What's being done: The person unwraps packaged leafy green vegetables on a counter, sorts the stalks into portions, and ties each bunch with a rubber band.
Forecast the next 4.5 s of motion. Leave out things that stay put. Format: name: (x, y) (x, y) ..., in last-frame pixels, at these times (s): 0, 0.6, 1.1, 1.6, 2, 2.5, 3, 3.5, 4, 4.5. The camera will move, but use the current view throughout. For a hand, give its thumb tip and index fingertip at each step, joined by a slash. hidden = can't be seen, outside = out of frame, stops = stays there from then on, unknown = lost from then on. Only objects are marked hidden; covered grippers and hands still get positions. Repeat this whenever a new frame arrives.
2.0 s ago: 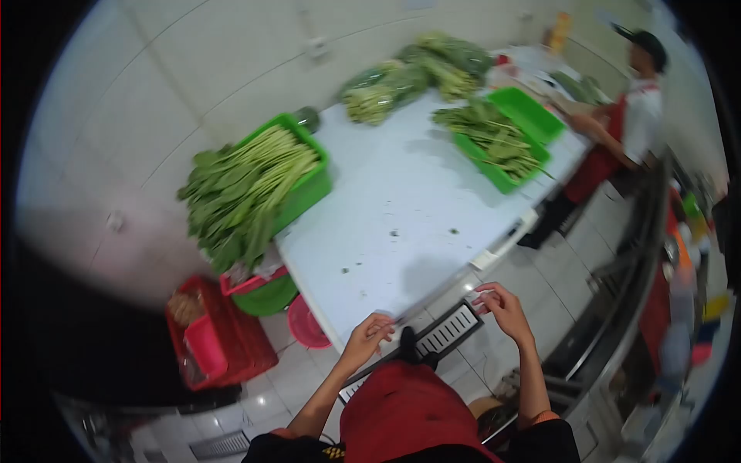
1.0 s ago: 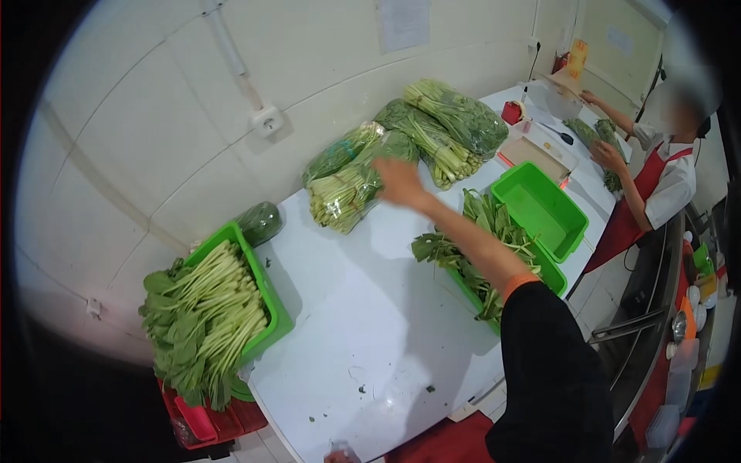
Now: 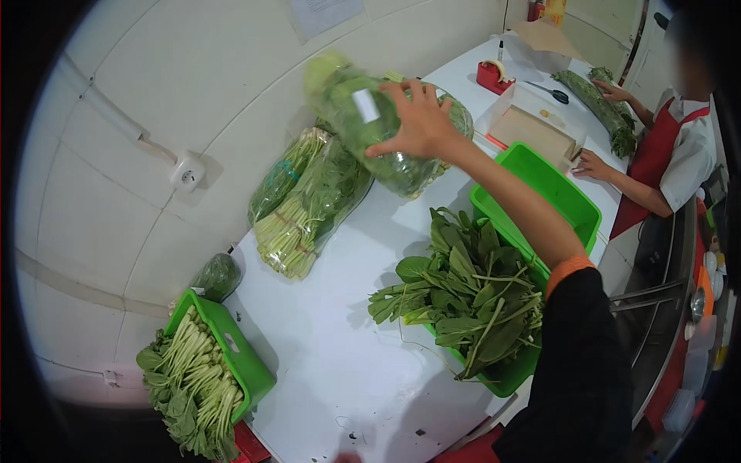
large bundle of leafy greens: (370, 122) (289, 185) (271, 391) outside outside outside outside outside (332, 462) outside
clear plastic wrap: (373, 125) (275, 199) (277, 400) outside outside outside outside outside outside outside
left hand: (354, 462)/(358, 454) (302, 202)/(301, 201) (311, 434)/(288, 391) outside outside outside outside outside outside outside
right hand: (381, 153)/(385, 84) (305, 159)/(315, 154) outside/(291, 384) outside outside outside outside outside outside outside

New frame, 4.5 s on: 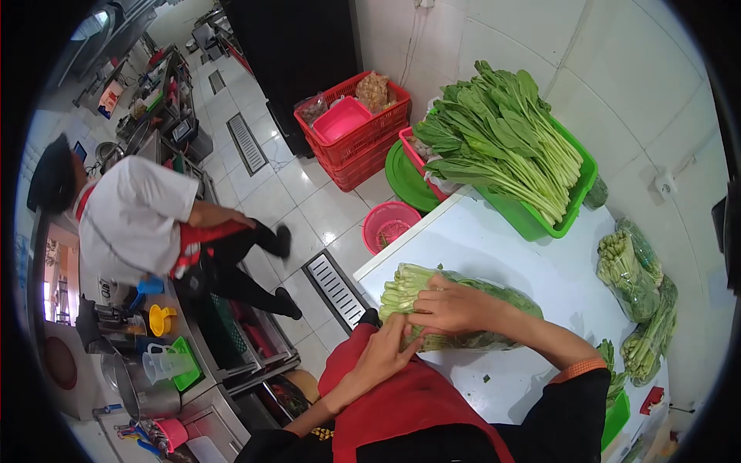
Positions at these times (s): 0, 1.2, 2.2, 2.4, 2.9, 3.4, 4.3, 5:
large bundle of leafy greens: (461, 308) (459, 307) (453, 304) (453, 304) (453, 304) (453, 304) (460, 313) (502, 295)
clear plastic wrap: (486, 315) (490, 324) (500, 334) (510, 312) (500, 334) (518, 292) (514, 286) (514, 286)
left hand: (422, 335)/(404, 330) (434, 343)/(440, 335) (445, 358)/(453, 356) (434, 370)/(440, 372) (467, 366)/(465, 356) (442, 377)/(458, 379) (428, 291)/(436, 243) (470, 314)/(460, 286)
right hand: (423, 329)/(426, 318) (467, 326)/(474, 317) (508, 328)/(504, 329) (549, 293)/(548, 292) (511, 349)/(520, 338) (548, 300)/(558, 294) (480, 355)/(500, 352) (473, 323)/(504, 324)

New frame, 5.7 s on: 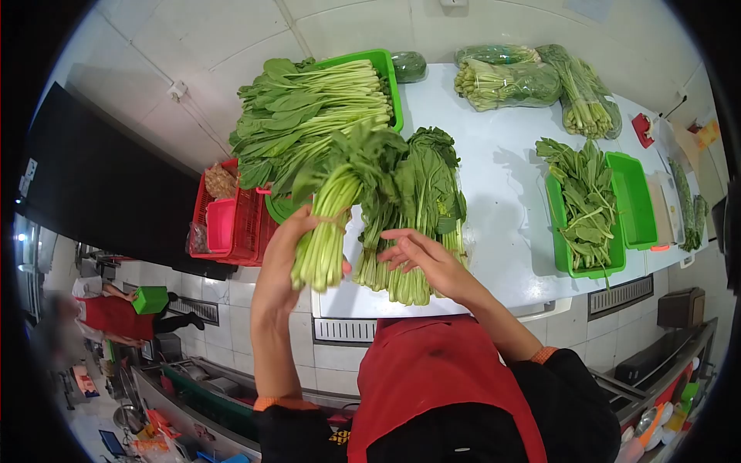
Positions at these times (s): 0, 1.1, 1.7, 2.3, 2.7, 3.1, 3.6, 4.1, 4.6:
bunch of choy sum: (338, 203) (342, 245) (321, 253) (349, 235) (338, 225) (308, 253) (359, 248) (361, 238) (396, 227)
thin tan tie: (328, 220) (402, 269) (389, 263) (425, 252) (444, 247) (463, 241) (577, 156) (470, 190) (470, 190)
left hand: (308, 212)/(332, 206) (372, 254)/(375, 226) (369, 264)/(372, 248) (341, 242)/(350, 220) (350, 237)/(361, 220) (276, 231)/(281, 225) (332, 228)/(342, 203) (353, 226)/(364, 190) (344, 214)/(361, 213)
right hand: (398, 243)/(390, 233) (409, 255)/(410, 249) (403, 260)/(401, 263) (412, 294)/(405, 267) (410, 300)/(409, 293) (514, 235)/(503, 230) (601, 178)/(596, 173) (416, 269)/(422, 224) (430, 273)/(428, 250)

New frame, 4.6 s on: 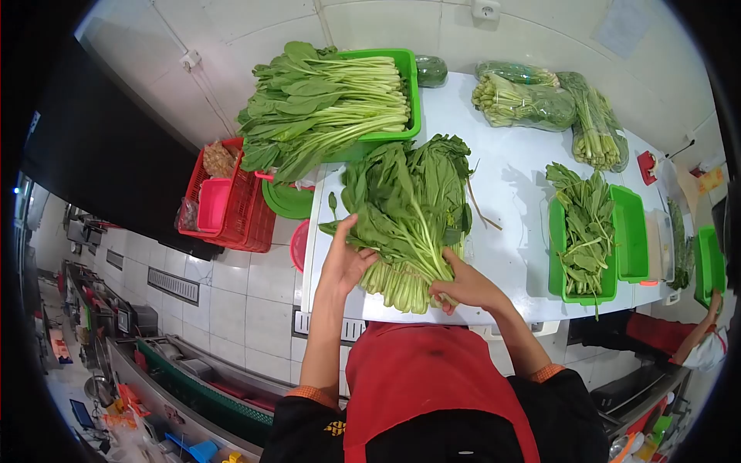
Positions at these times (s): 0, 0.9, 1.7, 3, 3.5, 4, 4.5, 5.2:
bunch of choy sum: (403, 231) (368, 260) (382, 265) (353, 272) (354, 266) (357, 267) (361, 271) (389, 257)
single leaf with stalk: hidden hidden (412, 246) (520, 201) (490, 192) (489, 192) (506, 204) (596, 208)
left hand: (351, 212)/(366, 213) (392, 263)/(406, 249) (417, 287)/(419, 262) (350, 249)/(360, 251) (360, 251)/(370, 252) (362, 252)/(373, 255) (370, 253)/(380, 253) (422, 282)/(421, 245)
right hand: (433, 283)/(431, 259) (409, 294)/(423, 262) (411, 218)/(410, 222) (518, 207)/(498, 200) (493, 199)/(473, 207) (489, 203)/(470, 213) (508, 212)/(492, 209) (592, 225)/(608, 193)

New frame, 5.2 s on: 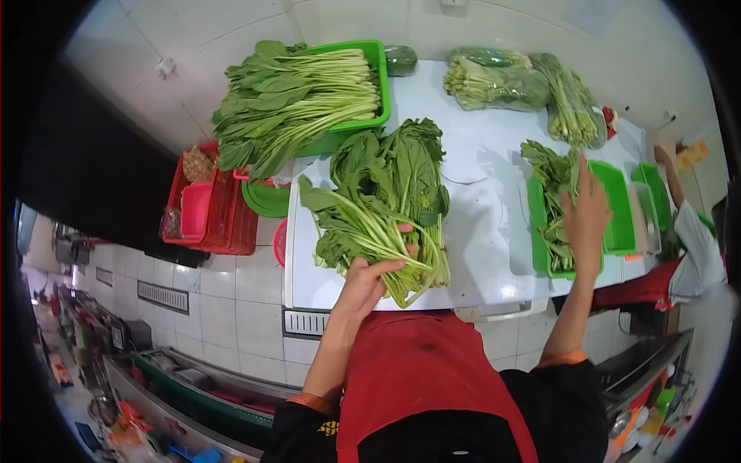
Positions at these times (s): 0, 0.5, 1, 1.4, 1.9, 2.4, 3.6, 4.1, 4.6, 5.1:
bunch of choy sum: (365, 237) (372, 238) (378, 239) (372, 236) (369, 242) (365, 236) (331, 234) (271, 104) (289, 109) (296, 111)
left hand: (400, 259)/(397, 223) (426, 271)/(426, 248) (417, 259)/(402, 252) (399, 247)/(371, 236) (341, 231)/(325, 216) (356, 239)/(313, 217) (270, 225)/(283, 192) (172, 120)/(175, 121) (282, 123)/(288, 107) (388, 262)/(373, 248)
right hand: (571, 191)/(584, 157) (402, 261)/(406, 215) (403, 217)/(402, 212) (394, 215)/(382, 208) (385, 210)/(392, 202) (372, 263)/(378, 216) (392, 224)/(354, 196) (304, 100)/(282, 67) (346, 94)/(345, 81) (422, 198)/(427, 198)

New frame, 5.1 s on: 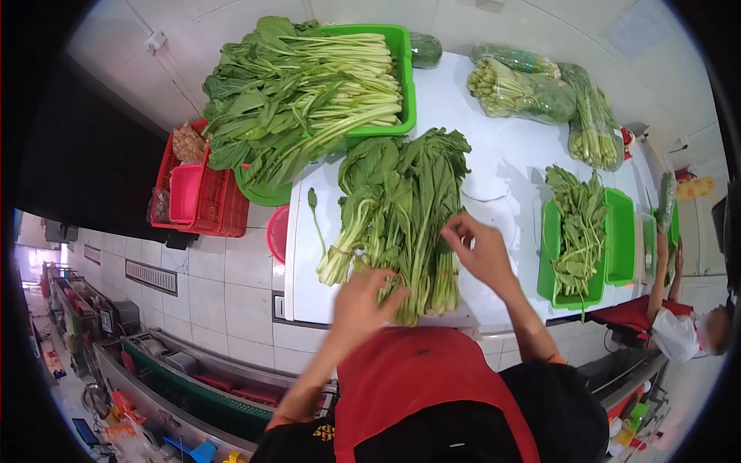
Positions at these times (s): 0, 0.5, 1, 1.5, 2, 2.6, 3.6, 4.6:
bunch of long-leaved choy sum: (421, 231) (430, 255) (481, 277) (395, 265) (365, 271) (386, 257) (363, 246) (385, 240)
thin tan tie: hidden (415, 287) (455, 301) (440, 308) (425, 311) (420, 314) (401, 326) hidden
left hand: (403, 292)/(387, 274) (400, 287)/(395, 286) (396, 301)/(397, 275) (417, 260)/(429, 244) (381, 258)/(387, 258) (393, 264)/(392, 258) (380, 244)/(368, 240) (398, 257)/(393, 246)
right hand: (448, 229)/(452, 227) (425, 278)/(437, 276) (445, 308)/(446, 273) (443, 308)/(441, 290) (440, 307)/(432, 299) (434, 326)/(429, 298) (424, 346)/(424, 328) (410, 358)/(407, 362)

